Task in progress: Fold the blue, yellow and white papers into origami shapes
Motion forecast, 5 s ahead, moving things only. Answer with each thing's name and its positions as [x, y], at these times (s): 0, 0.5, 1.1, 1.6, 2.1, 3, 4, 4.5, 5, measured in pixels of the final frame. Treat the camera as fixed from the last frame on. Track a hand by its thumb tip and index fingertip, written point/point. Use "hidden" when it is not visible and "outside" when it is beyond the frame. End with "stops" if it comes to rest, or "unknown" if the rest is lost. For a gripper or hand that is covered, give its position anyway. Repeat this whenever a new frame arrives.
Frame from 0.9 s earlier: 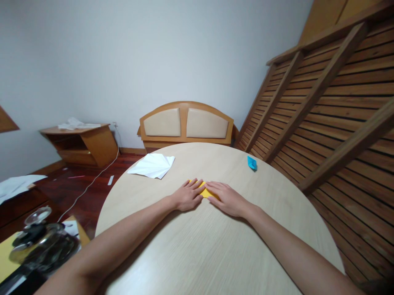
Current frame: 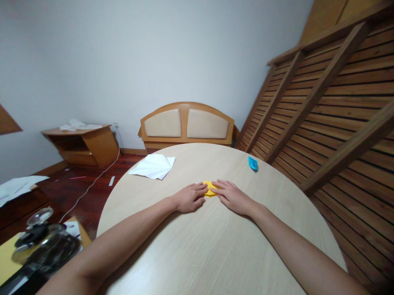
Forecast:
yellow origami paper: [209, 188] [208, 190] [209, 192] [209, 192] [211, 193] [213, 198] stops
left hand: [205, 201]/[212, 191] [204, 196]/[208, 196] [202, 195]/[208, 195] [205, 197]/[208, 199] [204, 199]/[208, 199] [205, 203]/[209, 203] stops
right hand: [219, 195]/[208, 189] [213, 196]/[212, 197] [215, 193]/[211, 193] [216, 194]/[206, 193] [222, 197]/[214, 198] [219, 195]/[210, 187] [220, 202]/[216, 201] unknown

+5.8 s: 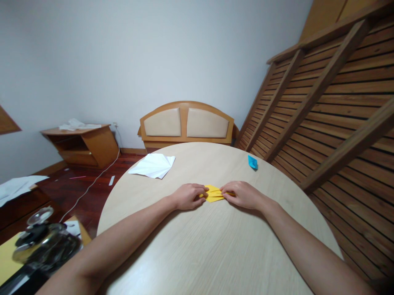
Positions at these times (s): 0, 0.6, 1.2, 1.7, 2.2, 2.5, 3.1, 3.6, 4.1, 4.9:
left hand: [204, 200]/[208, 199] [205, 199]/[208, 196] [205, 197]/[208, 196] [204, 194]/[206, 194] [203, 192]/[204, 193] [203, 190]/[204, 190] [203, 189]/[204, 189] [203, 193]/[205, 191] [208, 204]/[210, 201] [207, 198]/[207, 197]
right hand: [224, 195]/[220, 197] [223, 198]/[221, 196] [222, 199]/[217, 194] [221, 195]/[220, 197] [221, 194]/[218, 196] [219, 193]/[217, 194] [217, 187]/[214, 192] [216, 190]/[215, 194] [218, 188]/[218, 192] [214, 198]/[216, 200]

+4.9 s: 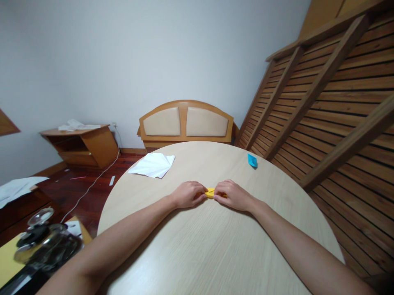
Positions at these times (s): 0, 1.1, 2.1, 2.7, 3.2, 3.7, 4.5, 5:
right hand: [214, 196]/[216, 199] [214, 197]/[211, 197] [214, 198]/[211, 196] [214, 196]/[210, 197] [215, 195]/[210, 196] stops

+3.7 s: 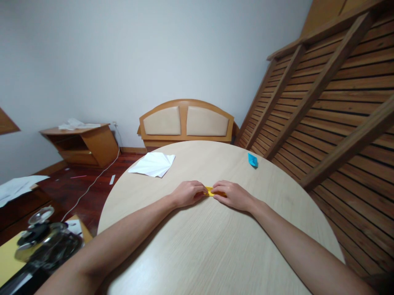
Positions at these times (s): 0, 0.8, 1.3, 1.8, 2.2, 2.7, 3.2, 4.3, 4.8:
right hand: [214, 196]/[210, 195] [215, 193]/[210, 192] [215, 192]/[210, 192] [212, 196]/[209, 195] [212, 199]/[210, 195] [214, 194]/[210, 189] [218, 193]/[208, 185] [212, 194]/[208, 195] [213, 194]/[204, 190]

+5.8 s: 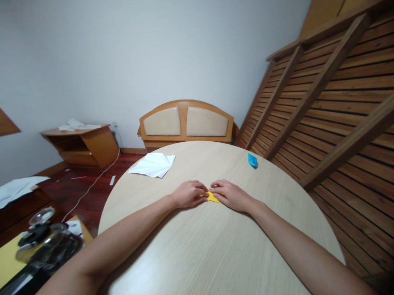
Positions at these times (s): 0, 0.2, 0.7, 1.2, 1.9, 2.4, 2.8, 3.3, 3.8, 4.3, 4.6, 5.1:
left hand: [207, 200]/[208, 198] [205, 196]/[207, 198] [204, 199]/[209, 199] [204, 201]/[210, 200] [207, 207]/[209, 201] [207, 208]/[210, 201] [207, 208]/[210, 201] [204, 205]/[210, 196] [205, 209]/[209, 199] [199, 205]/[209, 200] stops
right hand: [214, 194]/[207, 193] [216, 196]/[209, 194] [215, 198]/[207, 191] [216, 199]/[210, 195] [212, 198]/[208, 183] [211, 196]/[206, 183] [210, 189]/[210, 177] [209, 202]/[209, 181] [210, 217]/[207, 185] [212, 218]/[207, 187] [216, 209]/[210, 197] [216, 200]/[211, 199]

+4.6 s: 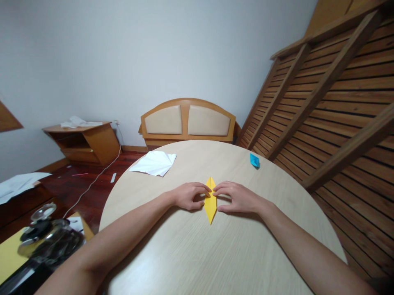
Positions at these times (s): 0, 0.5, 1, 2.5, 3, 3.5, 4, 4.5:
yellow origami paper: [211, 201] [211, 200] [212, 198] [210, 197] [211, 192] [212, 183] [213, 184] [213, 194]
left hand: [203, 205]/[211, 199] [204, 204]/[210, 198] [207, 192]/[207, 194] [205, 193]/[210, 190] [203, 193]/[210, 189] [203, 185]/[206, 183] [205, 186]/[208, 185] [200, 186]/[210, 187]
right hand: [218, 209]/[211, 197] [217, 200]/[213, 198] [215, 193]/[213, 195] [214, 193]/[211, 192] [213, 188]/[212, 190] [215, 190]/[210, 184] [216, 186]/[213, 186] [220, 188]/[213, 189]

